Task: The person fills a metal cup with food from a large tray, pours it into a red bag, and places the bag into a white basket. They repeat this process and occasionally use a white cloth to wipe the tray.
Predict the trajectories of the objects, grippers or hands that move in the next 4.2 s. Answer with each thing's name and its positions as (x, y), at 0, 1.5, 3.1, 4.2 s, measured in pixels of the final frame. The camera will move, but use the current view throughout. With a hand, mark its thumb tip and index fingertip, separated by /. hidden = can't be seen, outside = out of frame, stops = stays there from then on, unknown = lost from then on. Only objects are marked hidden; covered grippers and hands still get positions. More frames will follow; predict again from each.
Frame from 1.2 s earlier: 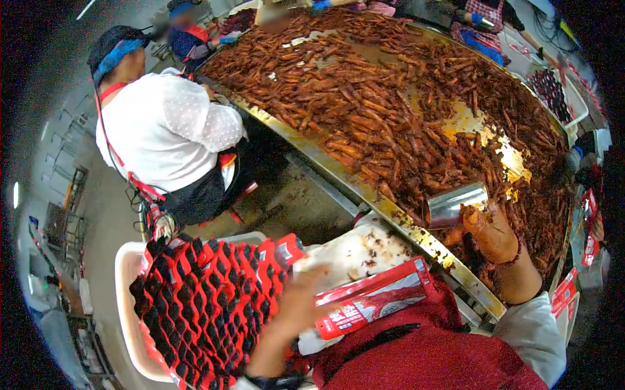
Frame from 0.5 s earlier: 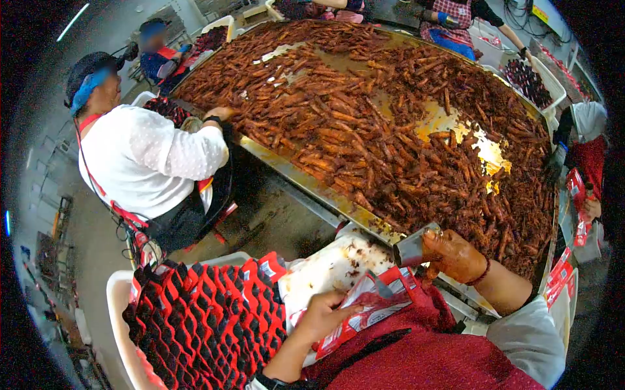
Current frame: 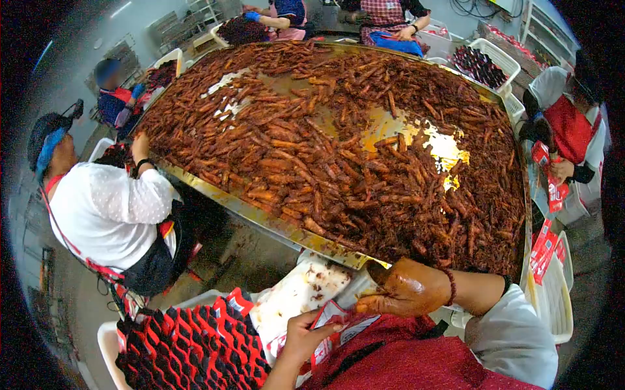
metal cup: (369, 281) (393, 239) (506, 256) (506, 305)
red bag: (337, 328) (363, 287) (245, 310) (245, 310)
stack of red bags: (347, 326) (347, 326) (347, 326) (360, 338)
left hand: (341, 327)/(335, 313) (396, 269)/(389, 256) (276, 366)/(257, 350) (355, 347)/(339, 325)
right hand: (369, 311)/(370, 312) (437, 208)/(425, 197) (517, 247)/(508, 251) (510, 301)/(508, 300)

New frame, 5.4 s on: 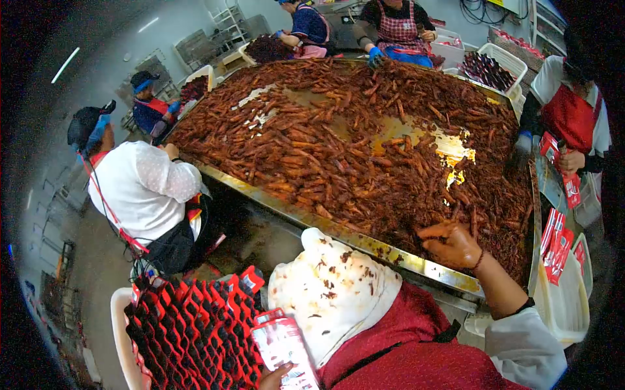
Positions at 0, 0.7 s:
stack of red bags: (284, 353) (243, 231)
stained white cloth: (330, 288) (373, 250)
left hand: (290, 366)/(289, 361) (212, 246)/(224, 216)
right hand: (429, 246)/(423, 236) (456, 248)/(450, 245)

